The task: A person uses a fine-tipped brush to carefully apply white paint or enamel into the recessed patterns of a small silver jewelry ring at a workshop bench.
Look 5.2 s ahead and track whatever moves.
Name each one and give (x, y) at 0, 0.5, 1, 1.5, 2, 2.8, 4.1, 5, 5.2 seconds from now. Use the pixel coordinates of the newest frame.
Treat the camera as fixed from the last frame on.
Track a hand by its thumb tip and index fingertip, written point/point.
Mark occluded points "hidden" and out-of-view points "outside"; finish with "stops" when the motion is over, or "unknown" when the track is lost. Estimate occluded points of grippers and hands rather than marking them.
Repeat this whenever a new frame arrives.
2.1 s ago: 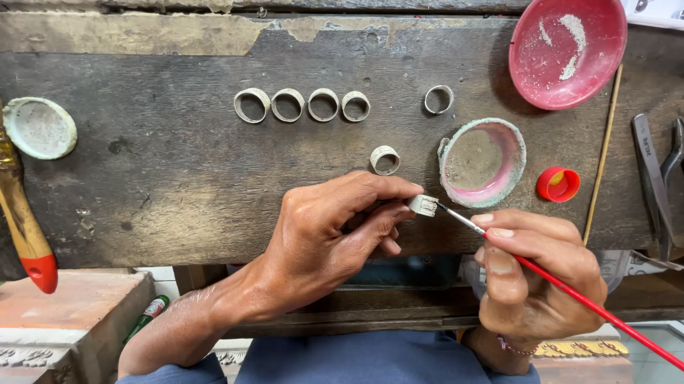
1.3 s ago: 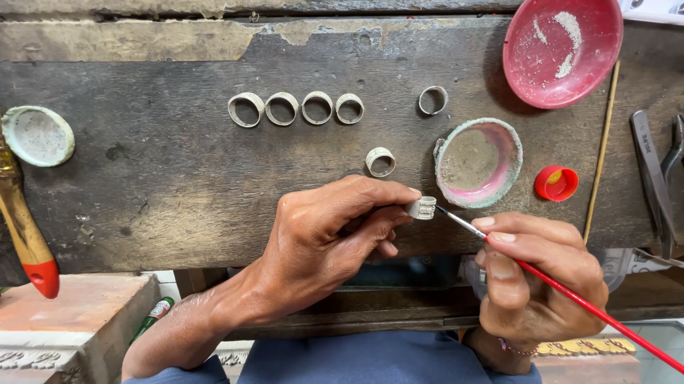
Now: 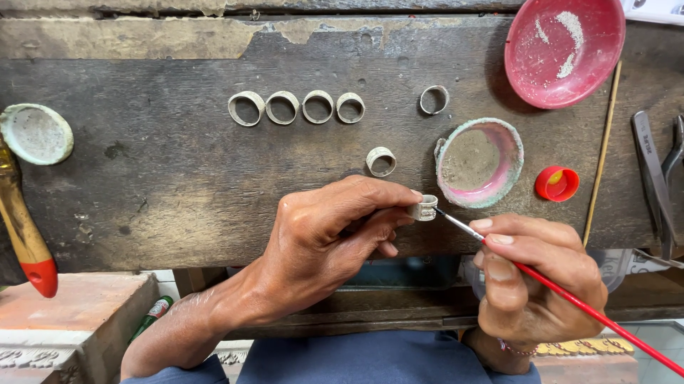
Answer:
right hand: (503, 247)/(498, 247) (498, 247)/(496, 245) (500, 249)/(498, 247) (498, 248)/(496, 246) (504, 249)/(505, 248) (497, 251)/(501, 246) (511, 251)/(513, 249) (500, 248)/(503, 242) (500, 248)/(503, 244)

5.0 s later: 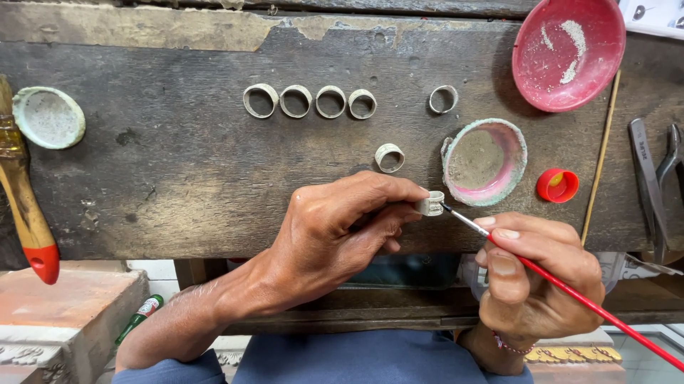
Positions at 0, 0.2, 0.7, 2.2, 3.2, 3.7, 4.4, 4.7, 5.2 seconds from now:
patterned silver ring: (432, 204) (430, 204) (431, 201) (430, 199) (441, 214) (445, 212) stops
red fine-tipped paintbrush: (572, 292) (571, 292) (589, 255) (599, 252) (666, 288) (595, 271) (594, 259) (587, 262) (572, 269)
left hand: (411, 216)/(421, 201) (410, 216)/(421, 202) (406, 213)/(419, 201) (408, 212)/(419, 198) (418, 221)/(432, 206) stops
right hand: (503, 243)/(506, 238) (504, 243)/(506, 240) (529, 220)/(543, 212) (561, 229)/(557, 217) (614, 259)/outside (564, 247)/(553, 228) (561, 226)/(554, 215) (557, 236)/(550, 223) (536, 235)/(523, 229)

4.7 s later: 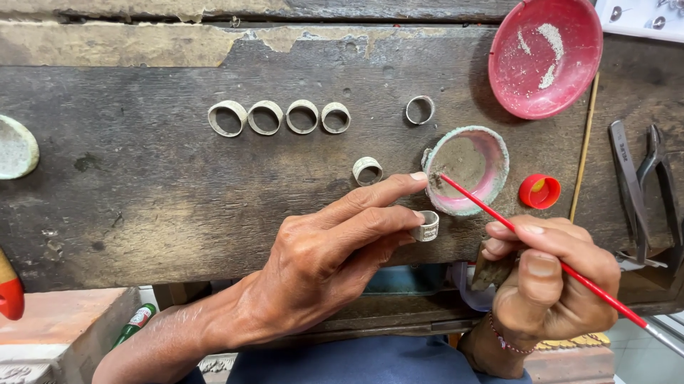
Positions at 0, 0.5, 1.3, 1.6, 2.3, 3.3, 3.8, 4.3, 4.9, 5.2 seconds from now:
red fine-tipped paintbrush: (573, 273) (558, 280) (578, 270) (575, 281) (559, 277) (559, 283) (567, 279) (567, 282) (540, 282) (528, 282)
right hand: (542, 248)/(535, 231) (521, 246)/(508, 239) (551, 247)/(545, 230) (544, 258)/(534, 243) (525, 246)/(512, 239) (524, 251)/(512, 242) (540, 252)/(531, 244) (534, 251)/(527, 244) (519, 253)/(507, 249) (505, 254)/(495, 243)

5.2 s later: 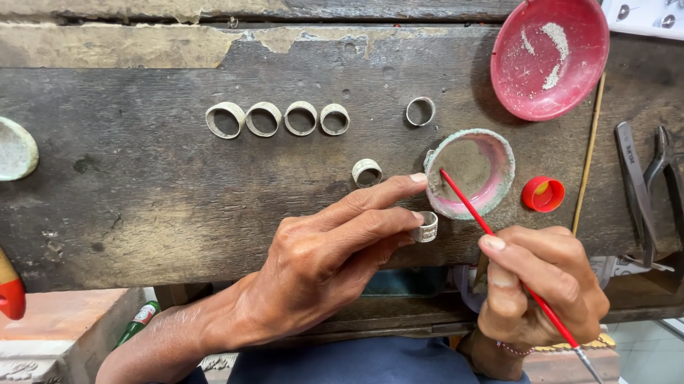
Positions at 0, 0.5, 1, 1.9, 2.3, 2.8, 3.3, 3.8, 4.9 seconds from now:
patterned silver ring: (425, 226) (426, 226) (424, 227) (422, 228) (422, 229) (422, 231) (418, 233) (418, 232) (416, 239)
red fine-tipped paintbrush: (529, 287) (531, 285) (528, 288) (525, 286) (534, 285) (539, 287) (566, 282) (597, 289) (590, 292)
left hand: (397, 235)/(417, 222) (396, 235)/(416, 224) (395, 234)/(415, 223) (393, 236)/(413, 226) (393, 236)/(413, 227) (391, 239)/(412, 228) (389, 240)/(409, 231) (396, 241)/(407, 231) (397, 249)/(404, 238)
right hand: (506, 258)/(495, 247) (512, 266)/(506, 252) (515, 269)/(502, 257) (500, 250)/(492, 247) (515, 259)/(505, 250) (515, 252)/(511, 250) (550, 255)/(547, 241) (592, 262)/(577, 243) (567, 259)/(565, 243)

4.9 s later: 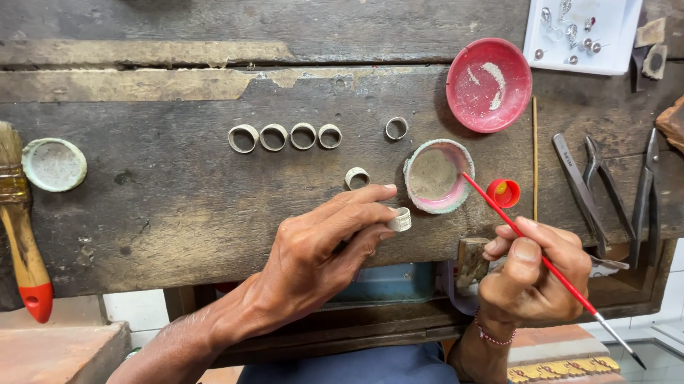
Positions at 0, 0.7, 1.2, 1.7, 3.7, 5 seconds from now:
red fine-tipped paintbrush: (548, 265) (604, 333) (642, 380) (562, 245) outside (450, 230)
left hand: (385, 230)/(390, 219) (384, 230)/(387, 218) (387, 234)/(387, 223) (388, 229)/(390, 217) (388, 222)/(399, 209) (394, 224)/(401, 209)

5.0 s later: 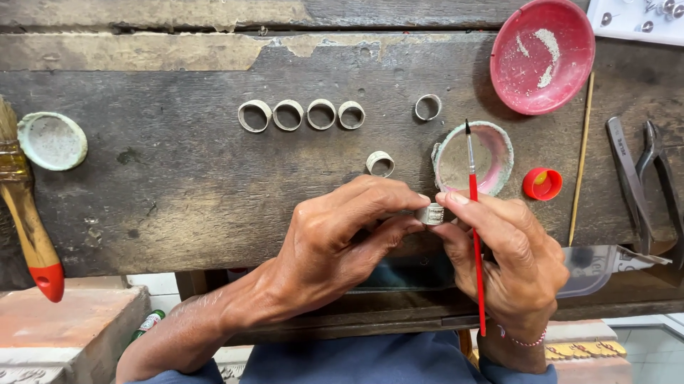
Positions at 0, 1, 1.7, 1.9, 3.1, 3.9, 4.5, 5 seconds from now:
patterned silver ring: (431, 213) (425, 204) (425, 204) (426, 204) (425, 204) (426, 202) (427, 197) (425, 196)
red fine-tipped paintbrush: (476, 229) (565, 287) (558, 291) (558, 290) (558, 288) (559, 287) (572, 246) (562, 241)
left hand: (413, 221)/(421, 205) (405, 213)/(415, 201) (409, 213)/(415, 201) (408, 212)/(415, 199) (408, 214)/(415, 201) (408, 212)/(416, 198) stops
right hand: (441, 225)/(457, 200) (524, 255)/(523, 244) (507, 253)/(509, 246) (506, 252)/(508, 246) (507, 253)/(510, 246) (509, 252)/(513, 245) (527, 218)/(531, 211) (516, 211)/(519, 203)

